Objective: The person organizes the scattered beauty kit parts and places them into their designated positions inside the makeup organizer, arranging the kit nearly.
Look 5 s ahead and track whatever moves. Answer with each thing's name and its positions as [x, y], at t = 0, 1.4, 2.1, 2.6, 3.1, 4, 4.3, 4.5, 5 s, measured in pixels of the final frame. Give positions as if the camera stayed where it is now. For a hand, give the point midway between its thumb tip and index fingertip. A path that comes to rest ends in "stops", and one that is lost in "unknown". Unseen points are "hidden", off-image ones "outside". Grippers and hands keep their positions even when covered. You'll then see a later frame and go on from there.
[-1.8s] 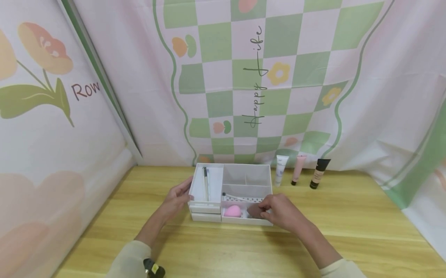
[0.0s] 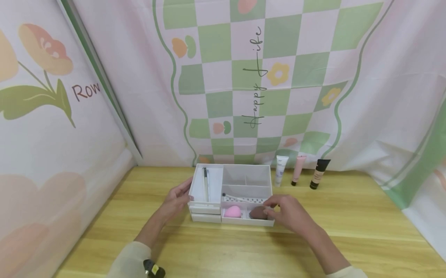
right hand: [273, 209] [336, 161] [337, 161] [331, 162] [327, 162] [325, 163] [326, 162] [326, 162] [329, 156]

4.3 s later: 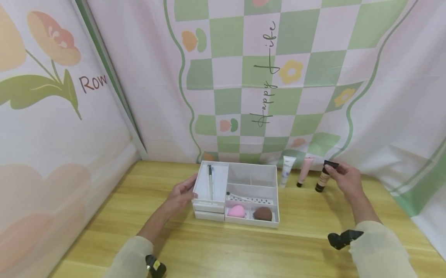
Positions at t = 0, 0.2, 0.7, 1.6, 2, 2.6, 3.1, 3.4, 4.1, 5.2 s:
black and beige foundation tube: [325, 177] [325, 176] [328, 171] [325, 167] [319, 163] [308, 161] [297, 162] [290, 163] [277, 163] [259, 163]
right hand: [334, 165] [334, 165] [338, 159] [335, 153] [329, 149] [318, 146] [306, 147] [299, 148] [285, 149] [268, 149]

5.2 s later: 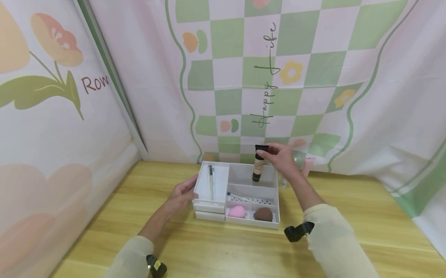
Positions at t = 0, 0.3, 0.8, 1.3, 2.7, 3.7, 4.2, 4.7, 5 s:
black and beige foundation tube: [259, 164] [254, 164] [247, 168] [242, 171] [242, 177] stops
right hand: [268, 150] [264, 150] [255, 155] [250, 161] [249, 167] [248, 169] [248, 169] [255, 164] [264, 158]

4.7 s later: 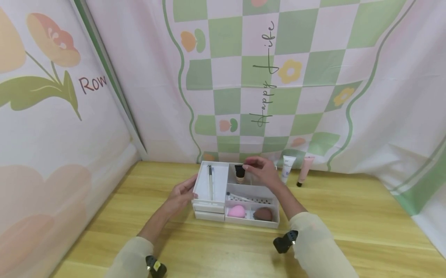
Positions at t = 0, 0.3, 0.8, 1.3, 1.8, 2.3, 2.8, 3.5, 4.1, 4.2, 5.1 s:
right hand: [254, 164] [263, 158] [286, 148] [316, 144] [324, 153] [318, 157] [316, 158] [317, 162] [320, 161] [321, 161] [323, 155]

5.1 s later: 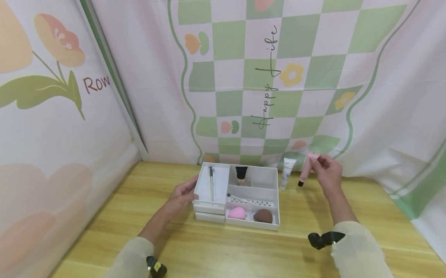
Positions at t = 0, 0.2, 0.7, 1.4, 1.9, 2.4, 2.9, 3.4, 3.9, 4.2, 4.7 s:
pink tube with black cap: [307, 169] [307, 166] [309, 160] [308, 158] [304, 156] [295, 157] [289, 157] [281, 159] [274, 163] [270, 165] [265, 169]
right hand: [323, 158] [323, 155] [325, 150] [325, 146] [322, 144] [313, 144] [305, 146] [297, 147] [288, 151] [283, 153] [277, 157]

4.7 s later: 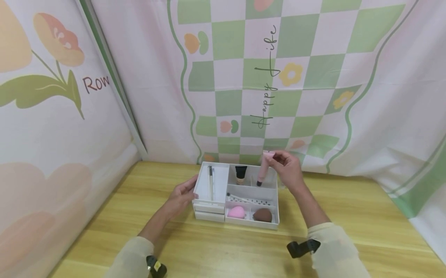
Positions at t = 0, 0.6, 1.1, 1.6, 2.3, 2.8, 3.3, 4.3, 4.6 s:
pink tube with black cap: [264, 168] [259, 173] [256, 176] stops
right hand: [276, 156] [271, 163] [267, 169] [267, 173] [266, 172] [265, 171] [266, 170] [266, 169] [265, 167]

